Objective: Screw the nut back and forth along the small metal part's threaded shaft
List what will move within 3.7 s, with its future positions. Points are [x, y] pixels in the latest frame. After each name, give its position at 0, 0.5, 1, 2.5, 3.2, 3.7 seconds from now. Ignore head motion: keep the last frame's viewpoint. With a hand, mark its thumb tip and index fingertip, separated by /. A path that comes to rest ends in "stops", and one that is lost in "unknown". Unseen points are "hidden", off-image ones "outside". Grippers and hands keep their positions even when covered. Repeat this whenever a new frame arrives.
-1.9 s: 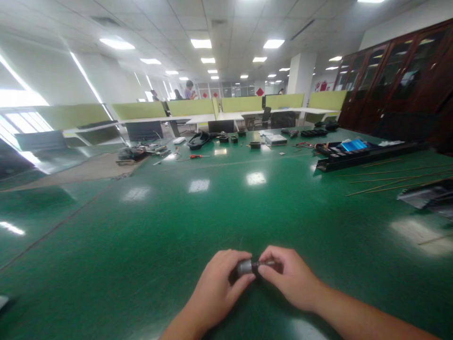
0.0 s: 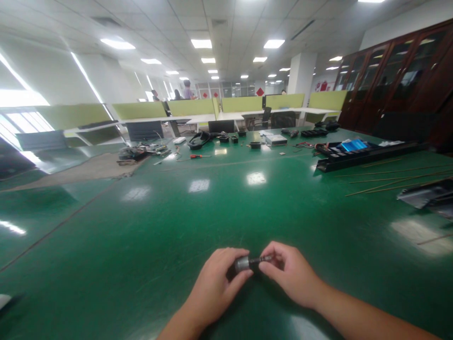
small metal part with threaded shaft: [247, 263] [247, 263] [247, 262] [244, 260] [243, 259] [228, 246]
left hand: [247, 273]/[249, 256] [246, 272]/[249, 256] [247, 272]/[249, 256] [245, 270]/[246, 254] [242, 270]/[245, 254] [233, 249]/[230, 241]
right hand: [261, 267]/[262, 265] [261, 266]/[262, 263] [261, 265]/[262, 263] [262, 264]/[263, 261] [263, 262]/[265, 260] [264, 247]/[266, 261]

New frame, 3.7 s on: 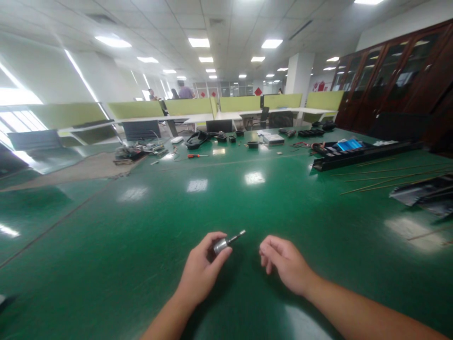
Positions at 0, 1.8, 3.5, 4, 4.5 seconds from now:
left hand: [230, 247]/[227, 239] [183, 316]/[178, 273] unknown
right hand: [260, 244]/[262, 258] [249, 280]/[251, 284] [247, 314]/[243, 307] [248, 317]/[244, 310] [250, 310]/[247, 298]

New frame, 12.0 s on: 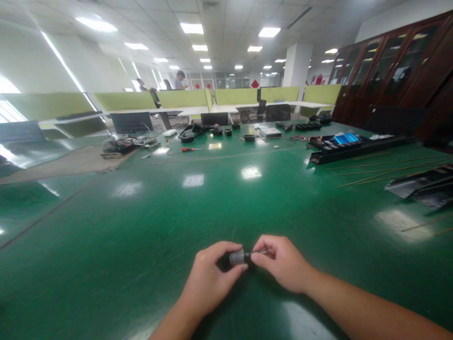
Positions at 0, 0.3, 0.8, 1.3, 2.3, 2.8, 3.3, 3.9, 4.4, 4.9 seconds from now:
right hand: [252, 258]/[255, 260] [253, 258]/[255, 260] [253, 257]/[255, 260] [254, 257]/[255, 258] [255, 256]/[255, 254] [256, 254]/[256, 253] [257, 252]/[258, 252] stops

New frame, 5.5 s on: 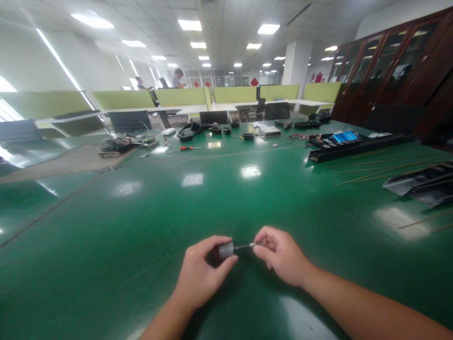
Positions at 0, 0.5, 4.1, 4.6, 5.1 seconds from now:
small metal part with threaded shaft: [232, 249] [223, 242] hidden hidden hidden
left hand: [233, 255]/[233, 243] [227, 245]/[222, 237] unknown
right hand: [254, 250]/[256, 247] [259, 233]/[268, 264] [239, 277]/[231, 276] [240, 277]/[231, 276] [241, 304]/[236, 290]

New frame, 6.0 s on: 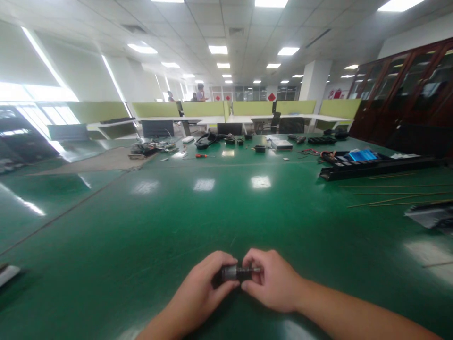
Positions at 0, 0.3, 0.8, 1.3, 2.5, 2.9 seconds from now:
left hand: [232, 282]/[236, 270] [234, 284]/[238, 271] [238, 290]/[241, 273] stops
right hand: [246, 290]/[245, 278] [247, 290]/[245, 280] [248, 290]/[244, 281] [248, 289]/[244, 282] [245, 284]/[244, 289] [245, 283]/[245, 289]

